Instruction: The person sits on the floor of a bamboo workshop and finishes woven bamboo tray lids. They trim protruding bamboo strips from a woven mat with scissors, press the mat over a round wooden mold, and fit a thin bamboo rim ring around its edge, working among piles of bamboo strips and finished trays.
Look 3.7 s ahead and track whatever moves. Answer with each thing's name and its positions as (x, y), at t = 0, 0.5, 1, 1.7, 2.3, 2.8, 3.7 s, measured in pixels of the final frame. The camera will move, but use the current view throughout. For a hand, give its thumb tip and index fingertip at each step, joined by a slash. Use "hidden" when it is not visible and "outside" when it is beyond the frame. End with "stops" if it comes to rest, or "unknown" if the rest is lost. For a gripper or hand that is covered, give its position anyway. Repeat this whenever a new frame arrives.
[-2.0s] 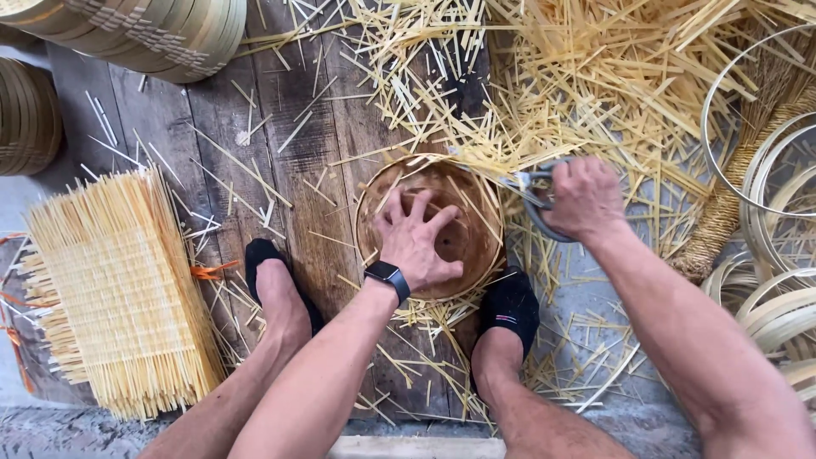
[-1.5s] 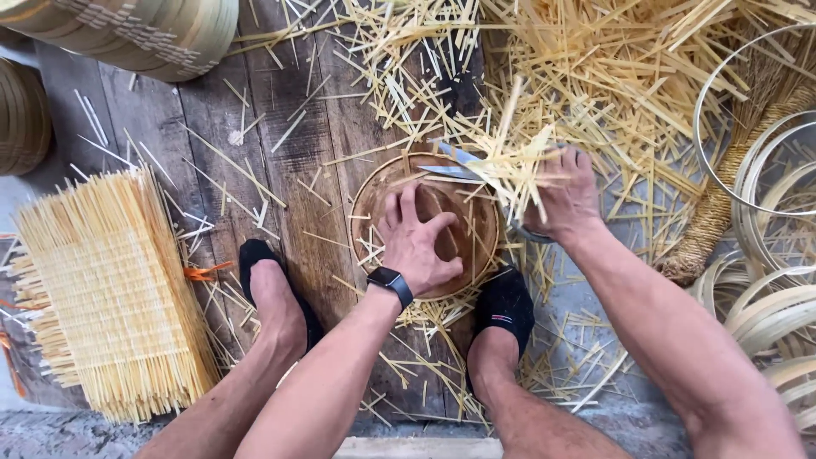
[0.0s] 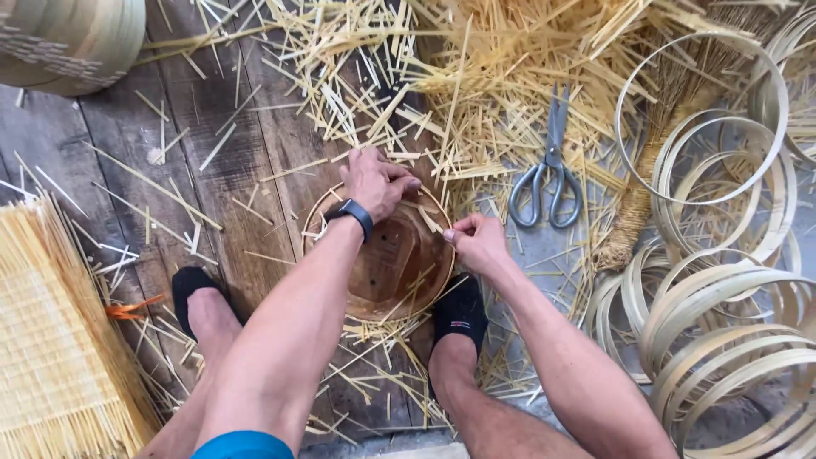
round wooden mold: (380, 252) (404, 243) (403, 212) (389, 218) (529, 245) (483, 232) (447, 288)
round woven bamboo tray: (380, 252) (387, 240) (387, 210) (377, 217) (455, 185) (275, 198) (400, 198)
left hand: (417, 185)/(409, 179) (331, 200)/(322, 198) (344, 251)/(351, 252) (351, 255)/(340, 233) (442, 228)/(425, 183) (162, 212)/(195, 212) (363, 276)/(355, 233)
right hand: (446, 235)/(455, 235) (461, 244)/(468, 240) (467, 244)/(466, 249) (488, 235)/(503, 225) (458, 225)/(477, 193) (506, 231)/(475, 221) (477, 265)/(466, 255)

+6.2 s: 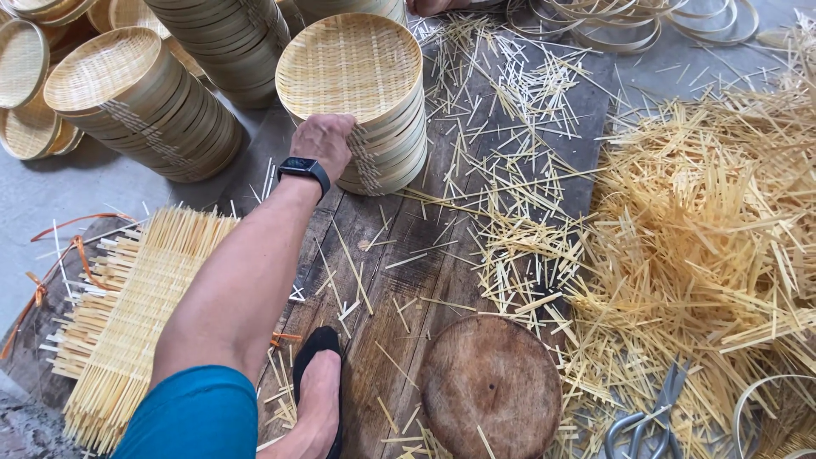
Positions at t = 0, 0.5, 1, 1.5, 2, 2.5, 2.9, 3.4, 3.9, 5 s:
round woven bamboo tray: (349, 69) (367, 71) stops
woven bamboo mat: (147, 325) (147, 325) (166, 301) (485, 283) (480, 375) (479, 376) (498, 371) (519, 380) stops
thin bamboo rim ring: (780, 421) (780, 421) (780, 421) (780, 421) (780, 421) (780, 421) (780, 421) (688, 453) outside outside
left hand: (338, 136)/(350, 132) (251, 332)/(204, 305) (205, 293)/(198, 306) (400, 364)/(444, 354) (439, 393)/(419, 340) (439, 394)/(432, 342) (457, 439)/(492, 394) (505, 293)/(526, 313) (496, 326)/(477, 361) (514, 359)/(498, 446)

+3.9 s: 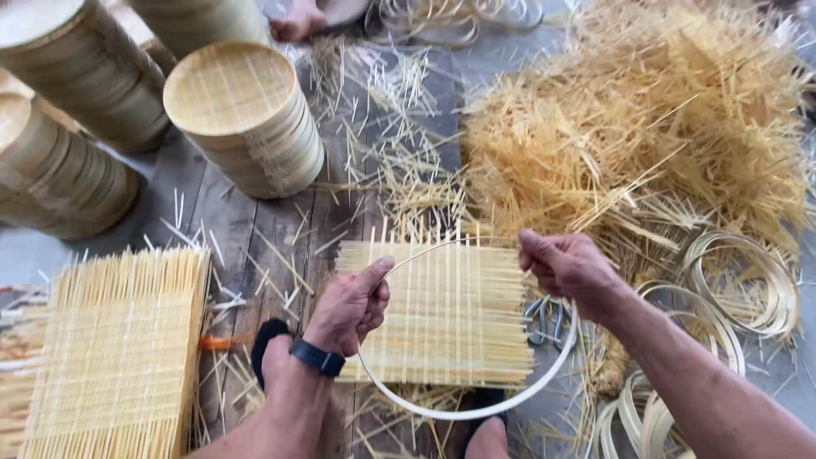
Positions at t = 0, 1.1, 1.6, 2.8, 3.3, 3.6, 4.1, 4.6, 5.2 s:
woven bamboo mat: (436, 312) (436, 312) (436, 312) (436, 312) (436, 312) (436, 312) (436, 312) (436, 312) (426, 279)
thin bamboo rim ring: (465, 328) (434, 373) (469, 343) (419, 289) (414, 307) (416, 307) (422, 311) (421, 316) (425, 296)
left hand: (385, 260)/(381, 293) (402, 276)/(410, 345) (373, 271)/(399, 292) (348, 261)/(346, 255) (357, 312)/(354, 306) (359, 304)/(359, 295) (360, 296)/(361, 286) (360, 300)/(358, 297) (409, 252)/(404, 237)
right hand: (530, 243)/(526, 276) (437, 350)/(437, 344) (531, 261)/(517, 266) (492, 279)/(495, 270) (472, 317)/(476, 310) (476, 304)/(479, 303) (474, 306)/(483, 307) (475, 314)/(479, 310) (410, 335)/(421, 284)

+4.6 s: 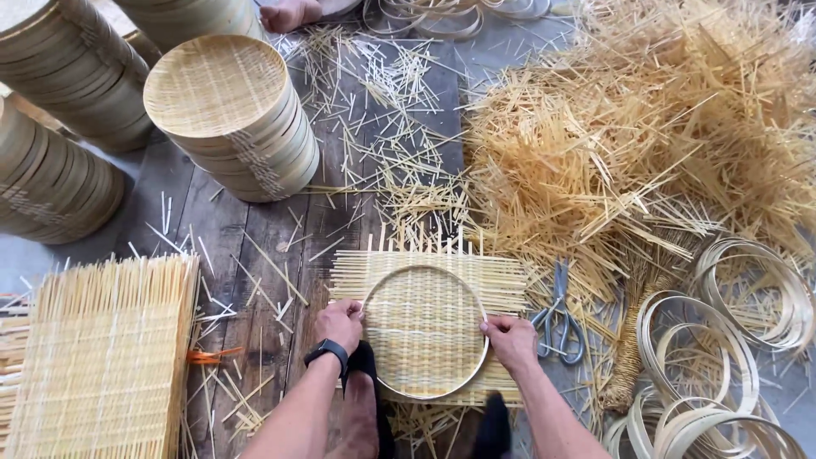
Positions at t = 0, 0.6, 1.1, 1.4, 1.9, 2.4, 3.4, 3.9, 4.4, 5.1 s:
metal scissors: (558, 315) (558, 315) (558, 315) (558, 315) (558, 315) (558, 315) (558, 315) (558, 315) (529, 322) (528, 382)
round wooden mold: hidden hidden hidden hidden hidden hidden hidden (422, 312) (399, 339) (397, 343)
woven bamboo mat: (427, 326) (428, 306) (432, 319) (435, 315) (426, 319) (417, 321) (416, 316) (421, 313) (397, 336) (397, 343)
thin bamboo rim ring: (425, 331) (428, 319) (432, 335) (435, 323) (425, 320) (417, 322) (416, 317) (422, 312) (399, 339) (397, 343)
left hand: (360, 311)/(358, 307) (410, 262)/(406, 245) (421, 279)/(426, 275) (425, 270)/(429, 266) (423, 266)/(415, 279) (427, 268)/(415, 285) (401, 281)/(386, 288) (405, 354)/(415, 347) (422, 383)/(408, 306) (390, 372)/(420, 333)
right hand: (482, 325)/(487, 319) (412, 353)/(424, 297) (398, 350)/(396, 330) (397, 368)/(399, 357) (439, 275)/(437, 277) (456, 282)/(454, 309) (478, 274)/(478, 286) (573, 327)/(573, 334) (512, 359)/(539, 341) (506, 401)/(516, 407)

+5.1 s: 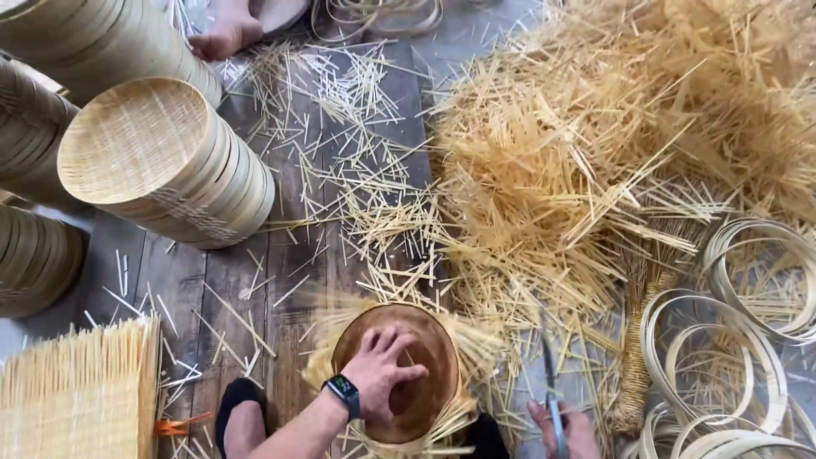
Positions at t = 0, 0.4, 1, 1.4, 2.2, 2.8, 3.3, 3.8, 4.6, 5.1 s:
metal scissors: (552, 395) (513, 366) (468, 340) (471, 342) (479, 347) (471, 368) (473, 348) (486, 353) (484, 347) (475, 349)
left hand: (392, 406)/(420, 359) (421, 397)/(395, 324) (410, 396)/(394, 325) (395, 402)/(413, 334) (433, 391)/(396, 330) (436, 386)/(395, 330) (424, 399)/(403, 340) (409, 422)/(419, 363) (410, 400)/(386, 327) (397, 416)/(402, 346)
right hand: (530, 413)/(542, 417) (506, 387)/(535, 378) (476, 353)/(498, 339) (472, 362)/(506, 347) (491, 367)/(512, 341) (487, 385)/(506, 382) (495, 348)/(506, 354) (495, 361)/(513, 353) (502, 355)/(500, 345) (482, 362)/(504, 345)

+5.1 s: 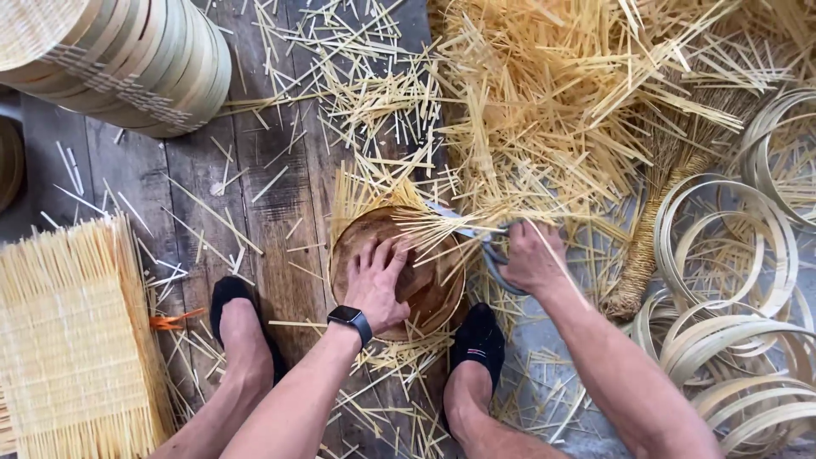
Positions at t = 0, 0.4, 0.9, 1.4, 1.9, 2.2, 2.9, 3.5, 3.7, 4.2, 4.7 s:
metal scissors: (485, 238) (490, 240) (488, 243) (475, 237) (467, 233) (463, 235) (584, 284) (596, 159) (565, 251) (591, 234) hidden
round wooden mold: (398, 272) (394, 268) (399, 271) (402, 273) (400, 275) (400, 278) (402, 258) (406, 253) (406, 258) (417, 265) hidden
woven bamboo mat: (398, 270) (394, 267) (399, 271) (402, 273) (400, 275) (400, 278) (402, 258) (406, 253) (406, 258) (417, 265) hidden
thin bamboo rim ring: (398, 272) (394, 268) (399, 271) (402, 273) (400, 275) (400, 278) (402, 258) (406, 253) (406, 258) (417, 265) hidden
heap of bamboo offcuts: (561, 89) (561, 89) (561, 89) (561, 89) (561, 89) (561, 89) (561, 89) outside outside outside (623, 40)
left hand: (404, 308)/(404, 240) (439, 280)/(395, 235) (430, 304)/(416, 250) (430, 308)/(426, 260) (409, 323)/(424, 278) (399, 332)/(422, 288) (437, 283)/(417, 235) (437, 284)/(414, 235) (437, 282)/(418, 232) (428, 124)/(383, 101) (444, 82)/(424, 45)
right hand: (491, 251)/(515, 232) (494, 252)/(524, 227) (488, 241)/(515, 229) (493, 255)/(509, 238) (510, 245)/(504, 234) (485, 243)/(491, 236) (585, 314)/(595, 312) (604, 178)/(613, 188) (566, 267)/(579, 266) (593, 259)/(619, 245) (594, 123)/(614, 117)

